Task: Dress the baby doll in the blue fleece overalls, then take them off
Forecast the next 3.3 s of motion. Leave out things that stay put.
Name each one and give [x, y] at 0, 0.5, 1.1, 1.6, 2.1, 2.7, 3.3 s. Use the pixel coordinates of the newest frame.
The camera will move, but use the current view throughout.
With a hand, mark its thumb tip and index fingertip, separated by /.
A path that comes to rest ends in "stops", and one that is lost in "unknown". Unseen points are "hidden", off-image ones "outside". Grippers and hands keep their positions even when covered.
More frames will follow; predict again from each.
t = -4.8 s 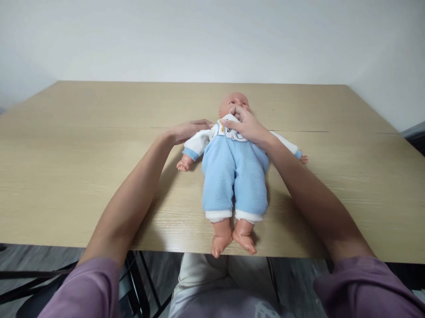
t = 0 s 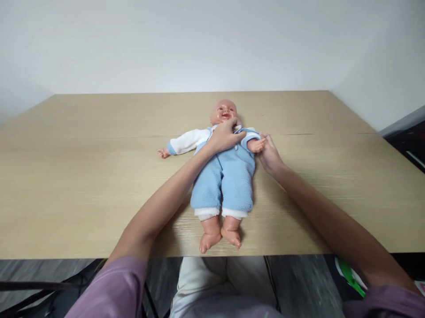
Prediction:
left hand: [243, 134]/[238, 133] [237, 125]/[231, 124] [238, 130]/[239, 127] [242, 123]/[237, 122] [202, 147]/[199, 149] [201, 147]/[197, 153] [201, 143]/[202, 139]

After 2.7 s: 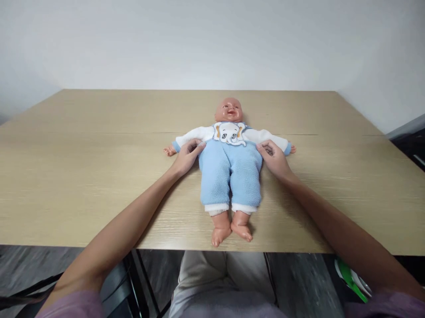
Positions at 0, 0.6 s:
left hand: [206, 143]/[201, 150] [207, 140]/[208, 136]
right hand: [255, 144]/[259, 150] [275, 152]/[280, 140]

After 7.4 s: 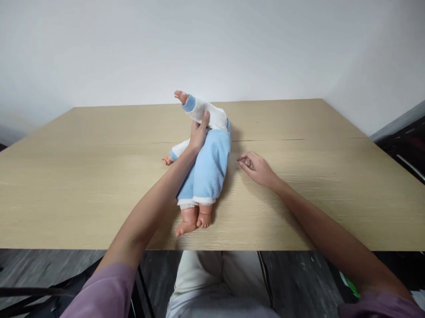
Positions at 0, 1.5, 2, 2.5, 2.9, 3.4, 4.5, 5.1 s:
baby doll in white clothes: [211, 138] [222, 148] [257, 268] outside outside outside outside outside
blue fleece overalls: [210, 163] [221, 169] outside outside outside outside hidden outside
left hand: [208, 110]/[209, 109] [200, 139]/[199, 148] [204, 271]/[202, 235] outside/[202, 303] outside outside outside outside
right hand: [240, 163]/[239, 163] [233, 153]/[242, 142] [304, 303]/[316, 241] outside outside outside unknown

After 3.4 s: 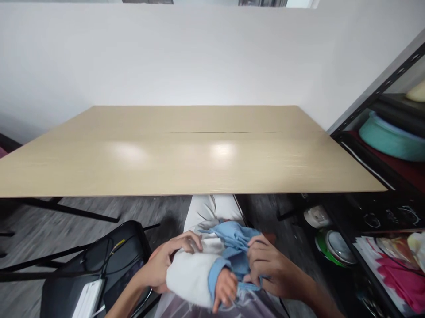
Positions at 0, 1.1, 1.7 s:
blue fleece overalls: [238, 246] hidden [243, 257]
left hand: [192, 270]/[191, 262] [193, 245]/[190, 247] [194, 244]/[192, 246]

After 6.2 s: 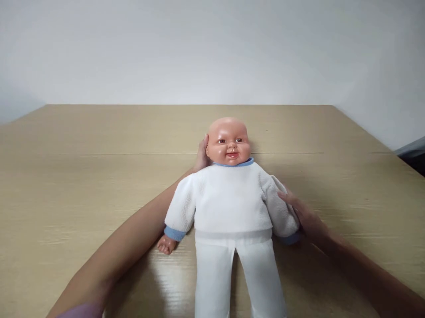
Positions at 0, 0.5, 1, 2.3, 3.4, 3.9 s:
baby doll in white clothes: [232, 216] [228, 189] [226, 180] [227, 179] stops
right hand: [273, 188]/[260, 181] [261, 206]/[272, 170] [259, 208]/[268, 173] [258, 206]/[266, 173] [272, 208]/[279, 179] outside/[288, 303]

